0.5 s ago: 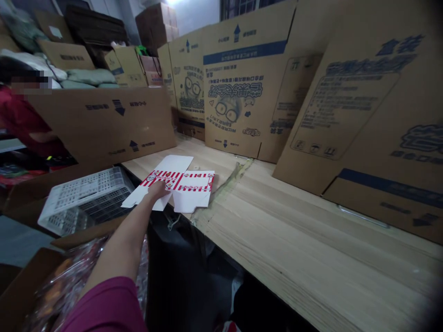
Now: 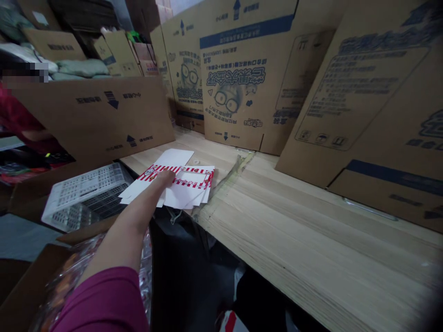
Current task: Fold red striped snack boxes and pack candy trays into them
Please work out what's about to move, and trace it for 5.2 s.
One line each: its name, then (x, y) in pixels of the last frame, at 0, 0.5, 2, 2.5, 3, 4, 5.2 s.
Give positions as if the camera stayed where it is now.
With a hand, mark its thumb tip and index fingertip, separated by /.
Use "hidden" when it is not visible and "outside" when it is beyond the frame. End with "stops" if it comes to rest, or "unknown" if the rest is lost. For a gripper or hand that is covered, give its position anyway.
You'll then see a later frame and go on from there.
red striped folding box with white flaps: (185, 181) (209, 188) hidden outside outside outside outside

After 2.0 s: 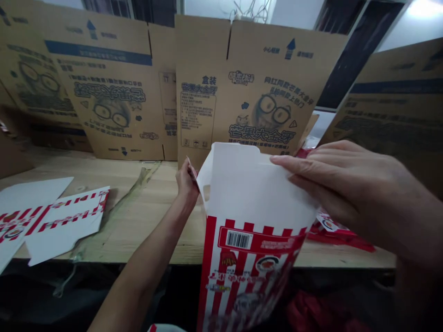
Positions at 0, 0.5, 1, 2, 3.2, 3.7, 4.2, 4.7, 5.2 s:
red striped folding box with white flaps: (249, 235) (230, 230) (235, 232) (244, 231) (240, 233) (241, 238) (245, 241) (246, 245) (239, 230)
right hand: (293, 179)/(266, 165) (251, 226)/(232, 219) (236, 226)/(233, 220) (295, 217)/(299, 210) (243, 194)/(227, 188) (229, 204)/(224, 195) (221, 201)/(226, 206) (227, 197)/(234, 205) (238, 215)/(229, 194)

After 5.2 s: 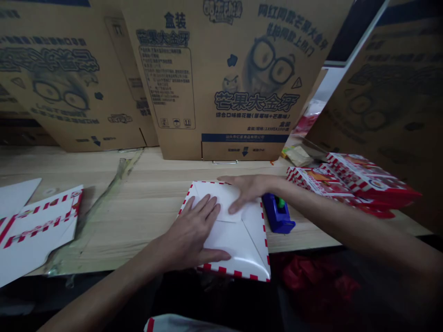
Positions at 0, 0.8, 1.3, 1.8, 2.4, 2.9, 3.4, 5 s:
red striped folding box with white flaps: (228, 229) (224, 232) (233, 243) (215, 159) (215, 167) (210, 164) stops
stack of candy trays: (320, 185) (320, 185) (320, 185) (320, 185) (320, 185) (328, 191) (360, 180) (393, 219)
left hand: (229, 260)/(221, 210) (202, 249)/(198, 209) (189, 244)/(186, 207) unknown
right hand: (227, 211)/(217, 182) (230, 196)/(225, 175) (265, 207)/(248, 215) (279, 221)/(276, 171) (245, 202)/(246, 193) (352, 207)/(338, 215) unknown

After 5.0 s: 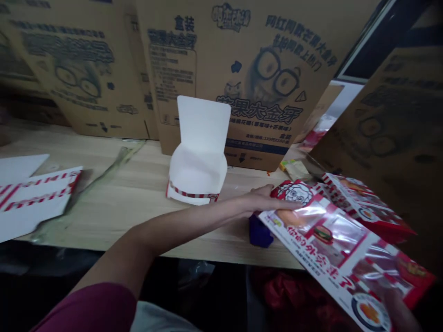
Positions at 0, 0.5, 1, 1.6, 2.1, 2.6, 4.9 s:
red striped folding box with white flaps: (197, 166) (197, 166) (197, 166) (197, 166) (197, 166) (191, 186) (203, 178)
stack of candy trays: (339, 254) (178, 229) (176, 229) (163, 228) (148, 226) hidden (201, 183)
left hand: (295, 209)/(284, 194) (155, 247)/(150, 195) (154, 245)/(151, 202) (153, 247)/(152, 203) (142, 247)/(139, 194) (171, 186)/(174, 159) (176, 190)/(199, 198)

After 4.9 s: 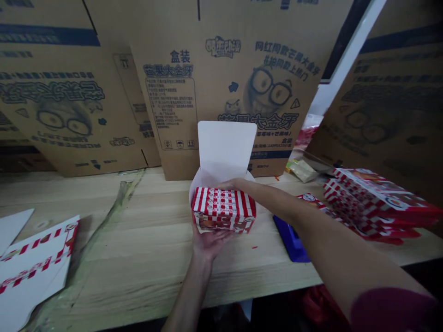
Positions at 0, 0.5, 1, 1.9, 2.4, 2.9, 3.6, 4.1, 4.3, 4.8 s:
red striped folding box with white flaps: (223, 198) (225, 185) stops
stack of candy trays: (381, 196) (381, 196) (381, 196) (384, 198) (403, 201) (334, 295) (211, 262) (212, 261) (208, 263) (208, 262)
left hand: (196, 218)/(221, 221) (203, 229)/(220, 234) (223, 243)/(229, 245) (371, 165)/(360, 171) (385, 182)/(354, 172) (278, 279)/(274, 262) (180, 310)/(173, 237) (186, 289)/(174, 233) stops

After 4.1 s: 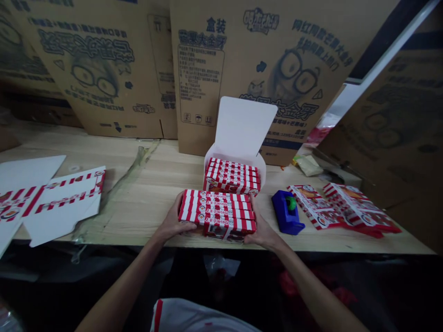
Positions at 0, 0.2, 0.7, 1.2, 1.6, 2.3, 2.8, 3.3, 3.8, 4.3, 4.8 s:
stack of candy trays: (233, 173) (233, 173) (233, 173) (235, 177) (238, 181) stops
stack of candy trays: (217, 213) (215, 212) (213, 215) (259, 143) (247, 138) (243, 147) stops
right hand: (244, 241)/(252, 193) (236, 245)/(231, 190) (228, 235)/(211, 193) (285, 168)/(281, 109) (259, 139)/(252, 112) (250, 144)/(242, 128) (250, 146)/(241, 129) (249, 149)/(241, 130) (251, 149)/(243, 134) (253, 145)/(240, 132) (249, 147)/(240, 133)

